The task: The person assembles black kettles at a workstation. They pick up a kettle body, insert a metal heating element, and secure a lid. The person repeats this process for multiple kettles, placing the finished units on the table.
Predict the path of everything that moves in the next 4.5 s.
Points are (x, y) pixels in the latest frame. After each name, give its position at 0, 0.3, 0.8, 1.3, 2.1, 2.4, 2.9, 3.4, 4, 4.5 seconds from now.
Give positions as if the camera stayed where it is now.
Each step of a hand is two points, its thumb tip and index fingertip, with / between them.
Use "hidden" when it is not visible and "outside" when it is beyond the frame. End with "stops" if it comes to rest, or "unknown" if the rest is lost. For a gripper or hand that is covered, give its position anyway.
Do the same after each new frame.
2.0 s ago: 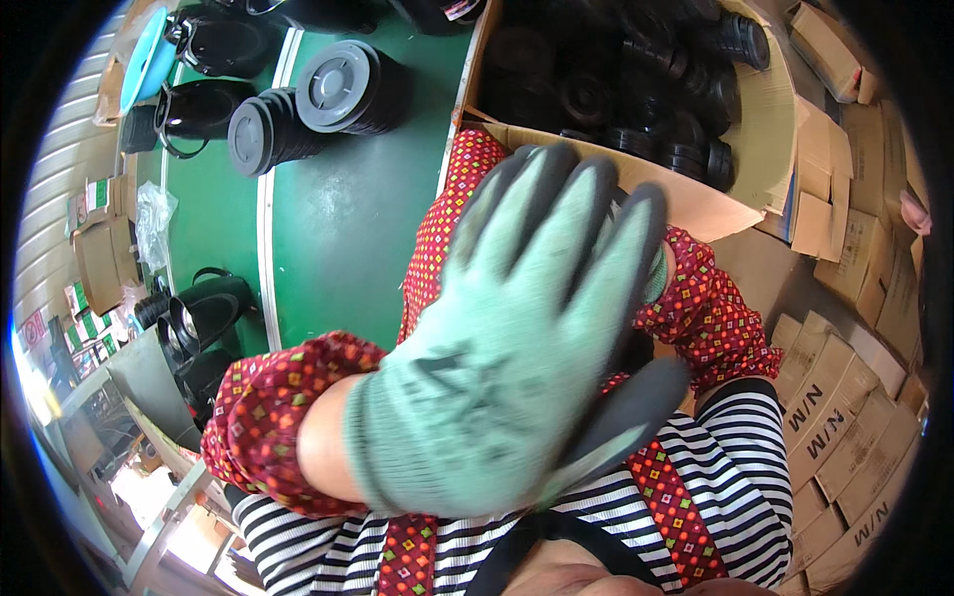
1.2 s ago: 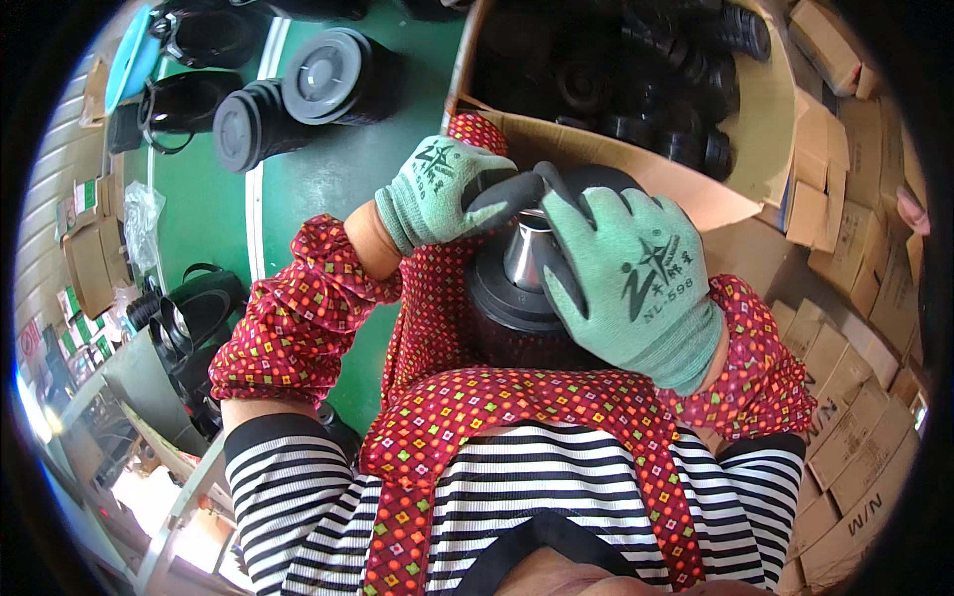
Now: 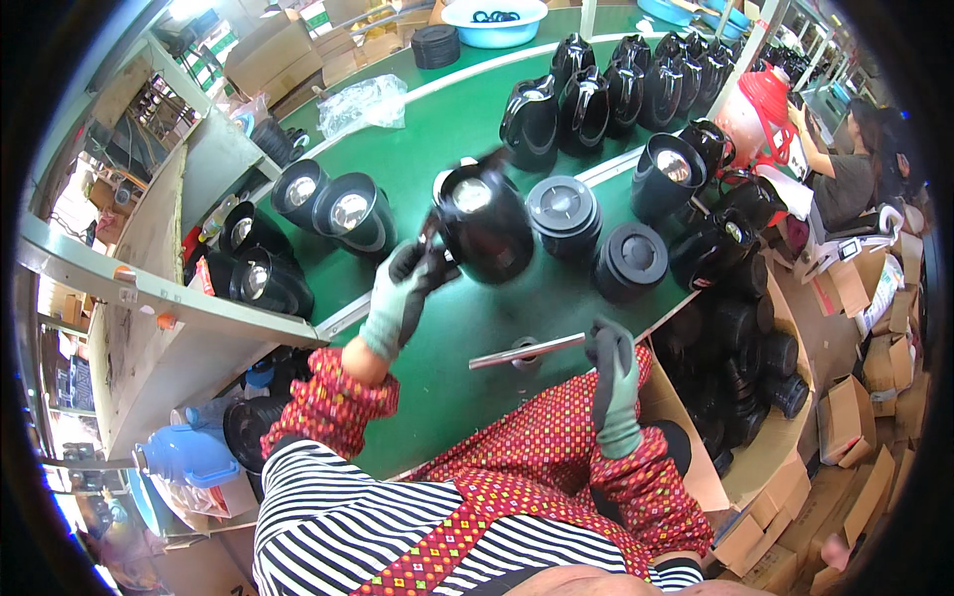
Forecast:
black kettle: (483, 221) (459, 124) (477, 117) stops
black kettle: (355, 215) (355, 215) (352, 214) (433, 231) (548, 393) (508, 352) (519, 367) (569, 428) (605, 442) (614, 446)
round black plastic lid: (637, 253) (637, 253) (637, 253) (637, 253) (637, 253) (628, 250) (626, 334) (654, 466) (682, 493) (691, 492)
left hand: (438, 254)/(443, 247) (449, 138)/(447, 142) (402, 224)/(363, 187) (418, 289)/(411, 264) (526, 391)/(555, 331) (492, 351)/(514, 322) (500, 357)/(528, 344) (547, 388)/(579, 383) (561, 426)/(583, 375) (571, 417)/(590, 368)
right hand: (607, 338)/(601, 323) (572, 371)/(577, 347) (573, 369)/(577, 346) (552, 332)/(576, 281) (621, 411)/(580, 388) (592, 274)/(625, 227) (626, 353)/(652, 286) (621, 506)/(674, 416) (677, 508)/(708, 424) (701, 484)/(698, 417)

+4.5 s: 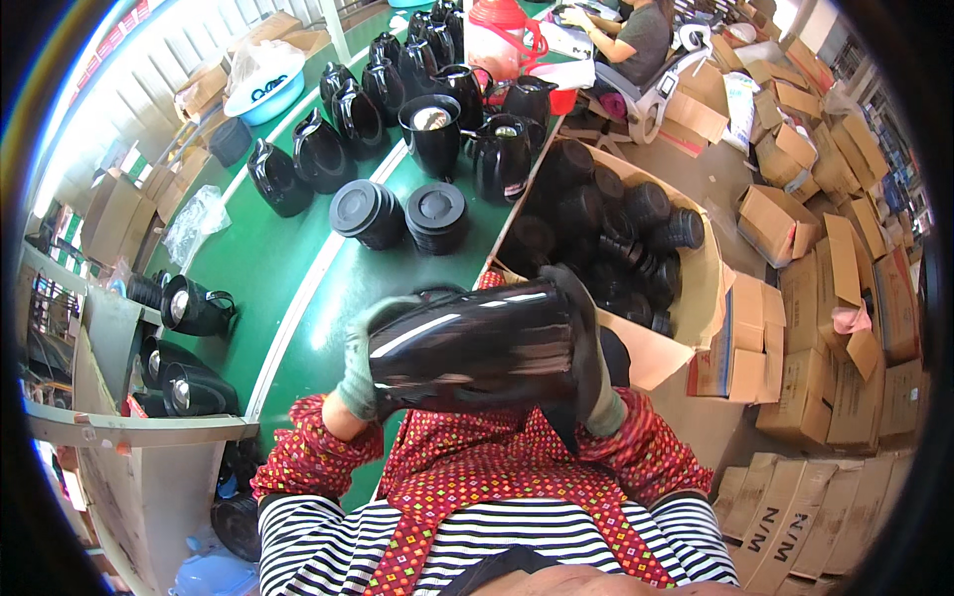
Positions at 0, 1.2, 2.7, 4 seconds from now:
black kettle: (474, 350) (484, 347) (482, 350) (546, 350)
metal T-handle wrench: (387, 337) (387, 337) (387, 337) (540, 324)
round black plastic lid: (574, 343) (573, 344) hidden (543, 340)
left hand: (434, 353)/(421, 305) (446, 360)/(440, 309) (480, 407)/(476, 352) (522, 292)/(534, 260)
right hand: (574, 328)/(537, 280) (571, 375)/(564, 292) (545, 364)/(550, 327) (522, 301)/(511, 284)

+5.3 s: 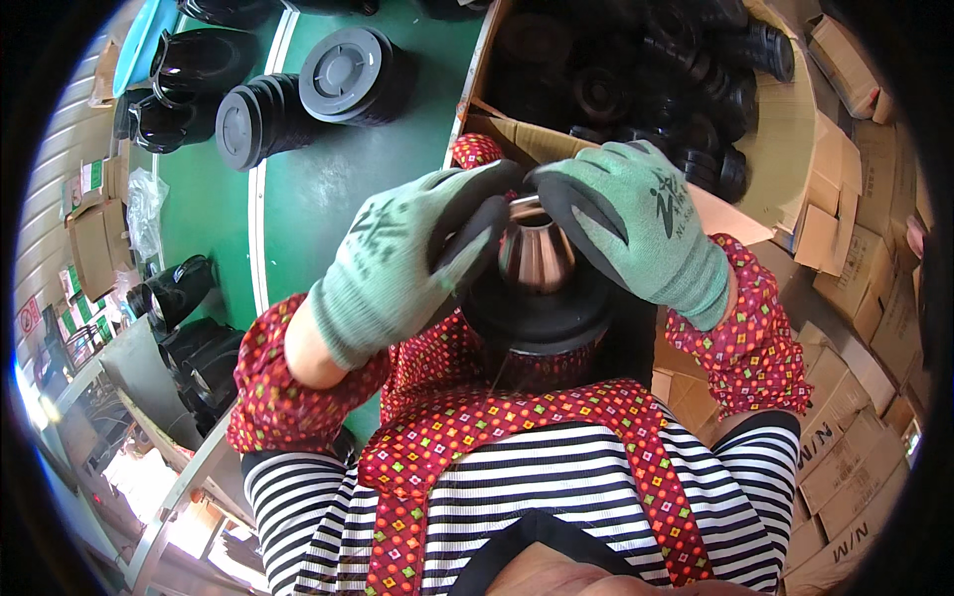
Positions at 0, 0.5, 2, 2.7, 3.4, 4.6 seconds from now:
black kettle: (540, 328) (590, 341) (513, 361) (321, 253) (190, 164) (190, 164)
black kettle: (176, 291) (176, 291) (176, 291) (176, 291) (176, 291) (395, 335)
metal T-handle wrench: (535, 238) hidden (491, 173) (423, 206) (375, 232) (375, 232)
round black plastic lid: (537, 305) hidden (522, 293) hidden hidden hidden
left hand: (490, 218)/(503, 175) (564, 386)/(626, 268) (433, 177)/(436, 170) (336, 361)/(316, 311) (209, 188)/(178, 216) (314, 307)/(323, 266)
right hand: (549, 216)/(546, 177) (528, 226)/(512, 197) (542, 301)/(543, 220) (388, 153)/(357, 161) (405, 241)/(393, 217) (481, 351)/(428, 222)

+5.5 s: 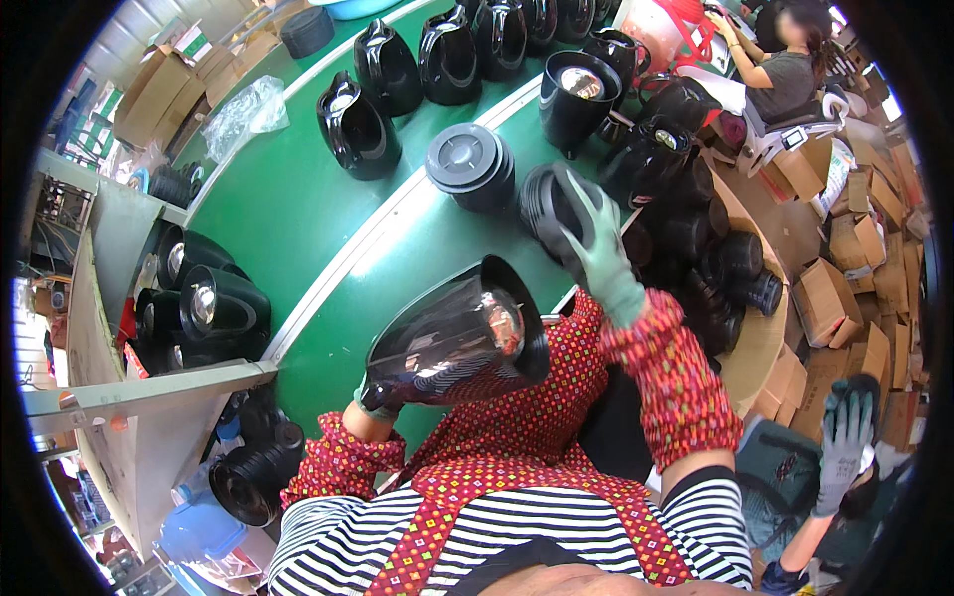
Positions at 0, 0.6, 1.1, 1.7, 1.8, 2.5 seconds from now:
black kettle: (455, 337) (532, 381) (534, 396) (523, 427) (526, 435) (557, 403)
round black plastic lid: (562, 213) (621, 367) (626, 409) (622, 460) (623, 464) (637, 410)
left hand: (431, 335)/(457, 309) (484, 381)/(462, 328) (478, 404)/(460, 342) (439, 392)/(450, 346) (447, 399)/(457, 353) (503, 386)/(509, 335)
right hand: (544, 241)/(564, 174) (620, 392)/(614, 330) (638, 433)/(631, 355) (677, 467)/(634, 386) (674, 476)/(645, 390) (662, 397)/(634, 350)

